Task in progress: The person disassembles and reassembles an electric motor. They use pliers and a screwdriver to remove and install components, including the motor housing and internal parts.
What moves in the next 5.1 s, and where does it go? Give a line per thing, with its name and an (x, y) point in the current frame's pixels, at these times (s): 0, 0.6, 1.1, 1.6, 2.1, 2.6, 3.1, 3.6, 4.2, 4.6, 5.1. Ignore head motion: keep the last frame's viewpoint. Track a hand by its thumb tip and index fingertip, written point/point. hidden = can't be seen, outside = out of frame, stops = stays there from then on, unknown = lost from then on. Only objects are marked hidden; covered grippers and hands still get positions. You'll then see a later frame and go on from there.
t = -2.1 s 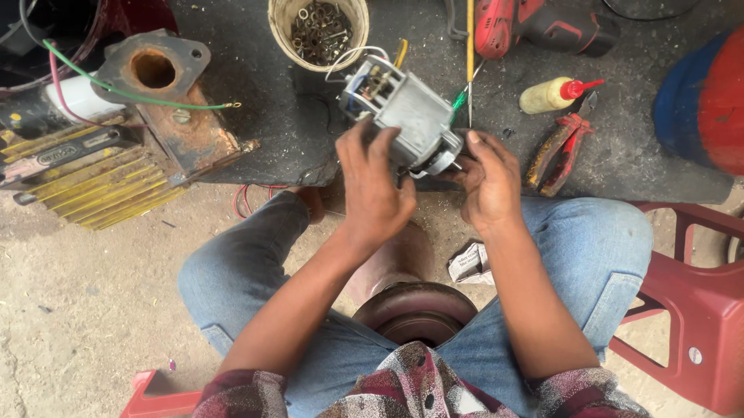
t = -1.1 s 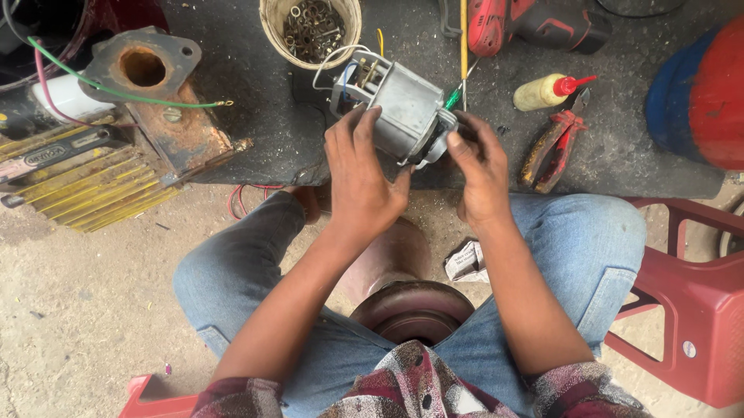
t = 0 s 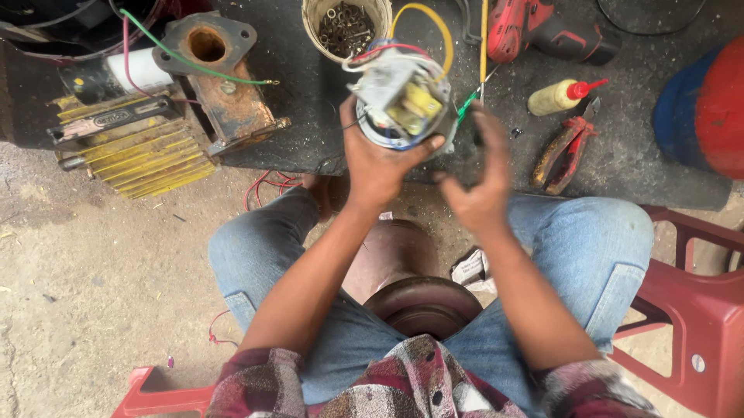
electric motor core with wires and shaft: (401, 99) (435, 104) (429, 92) (426, 104) (429, 113) (430, 113) (435, 111) (426, 110) (441, 113) (449, 111) (453, 108)
grey metal motor housing: (401, 125) (411, 133) (404, 123) (397, 127) (402, 131) (402, 132) (403, 129) (398, 128) (412, 135) (420, 135) (431, 133)
red-handled cutting pliers: (567, 146) (576, 138) (594, 156) (560, 163) (472, 177) (475, 173) (495, 163) (610, 161) (596, 146) stops
left hand: (438, 141)/(378, 89) (453, 155)/(395, 81) (443, 150)/(400, 73) (434, 162)/(404, 77) (436, 166)/(411, 78) (430, 162)/(412, 82) (432, 165)/(412, 86) (432, 183)/(411, 74) (457, 164)/(416, 90) (477, 158)/(438, 95) (493, 145)/(428, 85)
right hand: (448, 166)/(487, 117) (539, 160)/(604, 137) (602, 160)/(599, 138) (498, 187)/(547, 140) (471, 194)/(486, 149) (459, 207)/(465, 178) (475, 203)/(487, 184) (549, 174)/(603, 160) (531, 161)/(604, 133) (517, 159)/(576, 131) (513, 156)/(565, 127)

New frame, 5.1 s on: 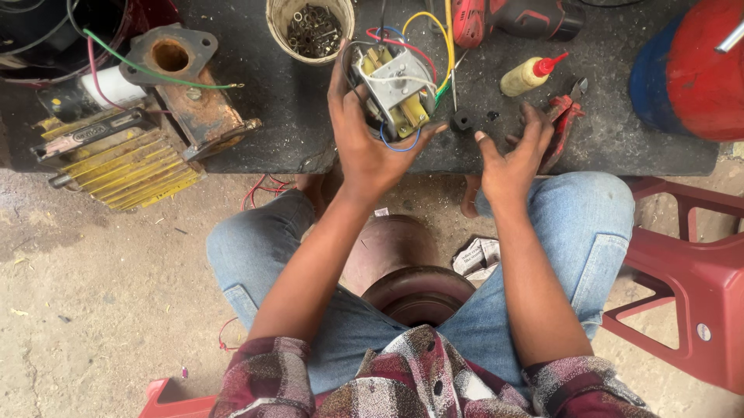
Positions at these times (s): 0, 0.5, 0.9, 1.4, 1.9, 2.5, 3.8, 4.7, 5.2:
electric motor core with wires and shaft: (395, 91) (385, 70) (369, 40) (338, 30) (333, 33) (329, 35) (321, 38) (316, 32) (317, 32)
grey metal motor housing: (378, 116) (408, 96) (408, 96) (411, 61) stops
small dark washer: hidden hidden hidden hidden hidden (427, 85) (422, 88) (454, 98) (479, 107)
left hand: (439, 123)/(368, 71) (425, 86)/(350, 36) (413, 56)/(338, 10) (278, 22)/outside (258, 23)/outside (257, 25)/outside (251, 24)/outside stops
right hand: (480, 136)/(524, 103) (478, 135)/(523, 98) (406, 157)/(449, 95) (408, 113)/(443, 68) (422, 107)/(437, 73) (415, 92)/(423, 73) (419, 98)/(427, 82) (485, 112)/(480, 98) (493, 114)/(481, 107)

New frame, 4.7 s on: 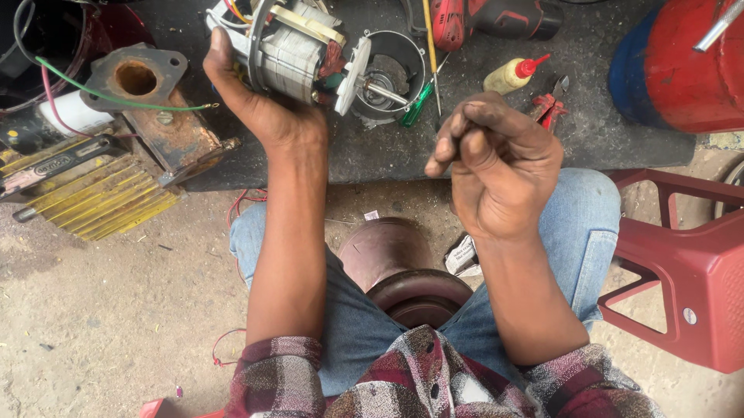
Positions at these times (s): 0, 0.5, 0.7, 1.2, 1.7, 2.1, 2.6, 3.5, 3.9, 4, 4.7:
electric motor core with wires and shaft: (291, 52) (294, 51) (295, 53) (301, 52) (301, 54) (304, 73) (328, 134) (365, 129) (413, 124) stops
small dark washer: (441, 120) (468, 131) (466, 129) (467, 134) (470, 136) (469, 137) (502, 135) (487, 139) (475, 174) (472, 187) (463, 175)
left hand: (210, 47)/(243, 13) (215, 50)/(245, 13) (215, 48)/(246, 11) (224, 46)/(253, 11) (222, 47)/(253, 12) (227, 54)/(257, 24) (275, 104)/(290, 87) (322, 94)/(324, 96) (394, 168)/(353, 158) (444, 200)/(439, 186) (459, 188)/(456, 178)
right hand: (474, 136)/(468, 122) (482, 139)/(469, 132) (479, 140)/(473, 122) (485, 142)/(477, 124) (486, 145)/(479, 127) (479, 150)/(477, 129) (511, 141)/(511, 119) (493, 145)/(490, 124) (474, 187)/(476, 162) (477, 201)/(481, 175) (463, 190)/(475, 178)

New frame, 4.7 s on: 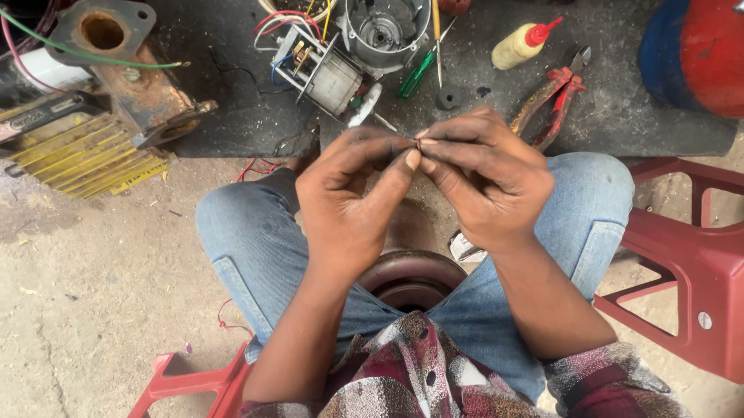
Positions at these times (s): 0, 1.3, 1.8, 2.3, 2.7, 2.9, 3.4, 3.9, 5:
small dark washer: (416, 144) (442, 152) (444, 152) (436, 152) (436, 154) (434, 153) (429, 152) (432, 147) hidden
cream plastic cup of washers and screws: (296, 7) (296, 7) (296, 7) (296, 7) (296, 7) (296, 7) (296, 7) (296, 7) outside
left hand: (409, 158)/(409, 147) (435, 174)/(431, 145) (435, 172)/(433, 141) (426, 172)/(421, 154) (422, 175)/(420, 161) (424, 171)/(421, 160) (421, 166)/(415, 158) (423, 158)/(416, 150) outside
right hand: (418, 161)/(428, 148) (446, 160)/(460, 136) (451, 160)/(463, 138) (449, 158)/(457, 138) (446, 158)/(456, 139) (444, 160)/(452, 139) (445, 158)/(446, 139) (452, 156)/(450, 140) (436, 81)/(436, 72)

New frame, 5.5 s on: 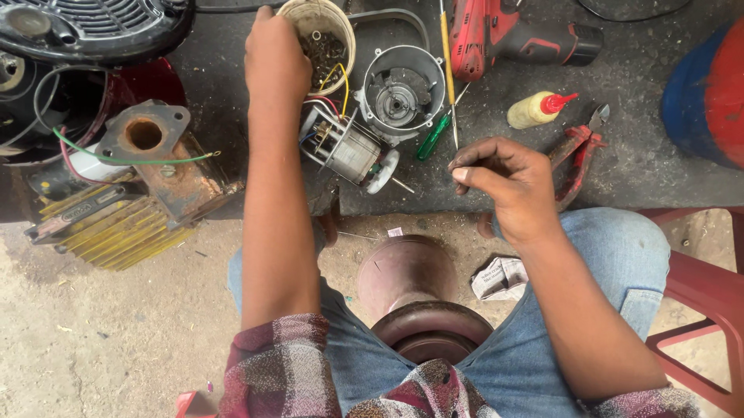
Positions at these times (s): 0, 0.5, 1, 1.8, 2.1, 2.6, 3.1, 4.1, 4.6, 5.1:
cream plastic cup of washers and screws: (317, 46) (302, 60) stops
left hand: (290, 49)/(294, 38) (288, 39)/(278, 32) (295, 36)/(300, 29) (289, 28)/(282, 31) (296, 35)/(288, 17) (297, 38)/(288, 34) (320, 54)/(320, 43) (381, 180)/(352, 143) (382, 194)/(306, 119) (383, 188)/(303, 121)
right hand: (461, 172)/(461, 163) (463, 175)/(462, 165) (453, 175)/(453, 166) (462, 176)/(460, 167) (463, 175)/(461, 166) (462, 177)/(461, 167) (468, 168)/(466, 160) (426, 197)/(424, 186) (412, 204)/(413, 190) (409, 205)/(413, 194)

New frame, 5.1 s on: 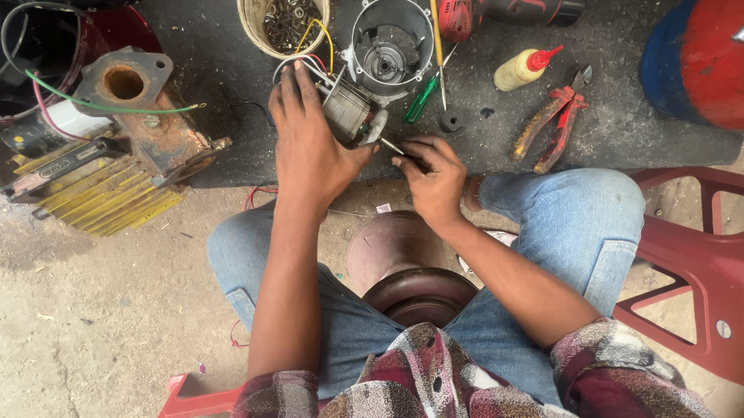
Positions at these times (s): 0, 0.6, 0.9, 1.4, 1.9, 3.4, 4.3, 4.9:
right hand: (400, 160)/(403, 148) (398, 159)/(404, 151) (397, 155)/(402, 146) (392, 140)/(394, 129) (392, 154)/(396, 140) (394, 142)/(397, 142) (386, 150)/(391, 146) (385, 149)/(384, 141)

